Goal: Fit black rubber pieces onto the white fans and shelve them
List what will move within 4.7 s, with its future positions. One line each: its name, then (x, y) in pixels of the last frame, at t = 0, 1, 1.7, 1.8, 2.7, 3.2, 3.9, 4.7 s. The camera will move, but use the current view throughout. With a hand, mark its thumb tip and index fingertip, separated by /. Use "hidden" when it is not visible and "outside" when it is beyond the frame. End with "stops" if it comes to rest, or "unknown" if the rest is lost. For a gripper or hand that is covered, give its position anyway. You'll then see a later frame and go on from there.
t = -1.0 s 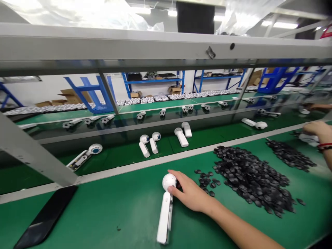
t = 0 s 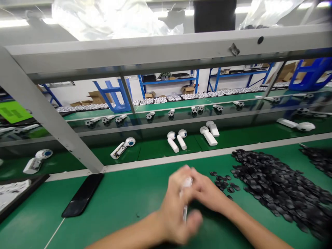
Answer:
white handheld fan: (186, 197) (177, 195) (177, 195) (176, 194) (181, 177) (184, 178) (177, 175) (178, 175)
black rubber piece: hidden hidden (213, 169) (212, 167) (190, 183) (190, 185) (181, 184) hidden
right hand: (184, 187)/(181, 171) (217, 166)/(215, 170) (215, 168)/(214, 168) (215, 167)/(213, 168) (187, 186)/(193, 189) (188, 184)/(190, 167) (204, 170)/(201, 170) (194, 180)/(195, 182)

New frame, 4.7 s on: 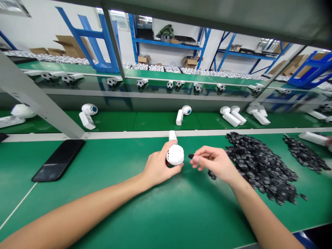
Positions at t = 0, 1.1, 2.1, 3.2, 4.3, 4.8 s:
white handheld fan: (174, 151) (174, 151) (169, 146) (177, 144) (174, 140) (176, 141)
black rubber piece: (191, 156) (180, 163) hidden hidden hidden hidden
black rubber piece: hidden hidden hidden hidden (206, 151) (188, 154)
left hand: (180, 165)/(176, 143) (186, 170)/(178, 147) (175, 153)/(170, 144) (187, 178)/(184, 158) (178, 160)/(174, 137) (178, 165)/(176, 149)
right hand: (192, 157)/(192, 159) (179, 164)/(179, 147) (204, 159)/(205, 162) (177, 168)/(185, 172) (208, 152)/(207, 151) (192, 153)/(189, 155)

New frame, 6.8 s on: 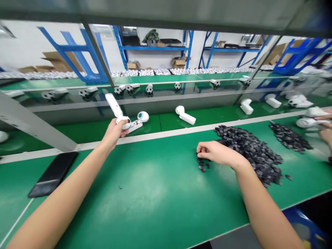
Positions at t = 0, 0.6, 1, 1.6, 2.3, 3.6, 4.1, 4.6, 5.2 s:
white handheld fan: (118, 113) (119, 121) stops
white handheld fan: (137, 122) (137, 122) (156, 118) (166, 154) (161, 165) (161, 173) (160, 173) (159, 167) (161, 149)
black rubber piece: hidden hidden hidden hidden (183, 147) (172, 158) hidden hidden hidden
left hand: (129, 120)/(127, 122) (145, 123)/(139, 115) (165, 117)/(161, 112) (173, 140)/(173, 144) (166, 144)/(168, 142) (178, 161)/(171, 150) (174, 159)/(172, 150) (171, 152)/(166, 146) (170, 157)/(168, 137)
right hand: (200, 155)/(200, 156) (202, 153)/(201, 156) (190, 147)/(190, 149) (190, 148)/(190, 150) (185, 143)/(185, 148) (174, 159)/(177, 163) (198, 146)/(197, 147) (190, 150)/(193, 150) (176, 154)/(179, 155)

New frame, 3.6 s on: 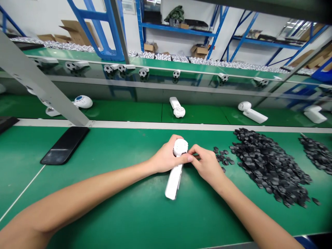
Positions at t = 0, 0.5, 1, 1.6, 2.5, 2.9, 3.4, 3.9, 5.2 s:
white handheld fan: (176, 168) (174, 168) (175, 162) (183, 143) (188, 147) (176, 145) (187, 151) (183, 148) (181, 146)
black rubber piece: hidden hidden hidden hidden hidden hidden (214, 151) (200, 150) (186, 159)
left hand: (195, 159)/(186, 144) (190, 156)/(187, 144) (188, 148)/(182, 139) (188, 153)/(188, 130) (201, 161)/(196, 139) (193, 146)/(189, 137) (194, 166)/(198, 138) (186, 164)/(188, 142) (192, 170)/(187, 142)
right hand: (188, 155)/(190, 159) (215, 146)/(212, 147) (207, 149)/(209, 148) (197, 152)/(199, 153) (194, 155)/(198, 164) (220, 151)/(217, 151) (216, 153)/(219, 153) (201, 155)/(198, 153) (183, 160)/(195, 167)

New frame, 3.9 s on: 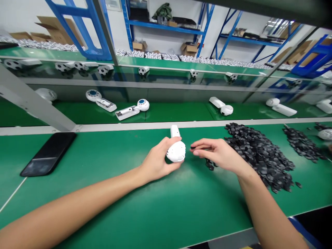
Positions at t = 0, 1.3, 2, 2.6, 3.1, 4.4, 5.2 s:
white handheld fan: (176, 147) (174, 144) (169, 141) (172, 143) (171, 138) (172, 134) (168, 134)
black rubber piece: (192, 147) (179, 157) hidden hidden hidden hidden hidden
black rubber piece: hidden hidden (206, 143) (193, 146) (191, 145) (175, 154) hidden
left hand: (180, 162)/(181, 140) (186, 167)/(180, 140) (176, 153)/(173, 139) (181, 159)/(178, 140) (180, 157)/(177, 138) (182, 162)/(178, 148) (172, 147)/(171, 145)
right hand: (194, 152)/(191, 150) (177, 159)/(188, 164) (209, 144)/(210, 144) (198, 146)/(196, 145) (191, 146)/(191, 147) (174, 155)/(180, 156) (216, 144)/(215, 146)

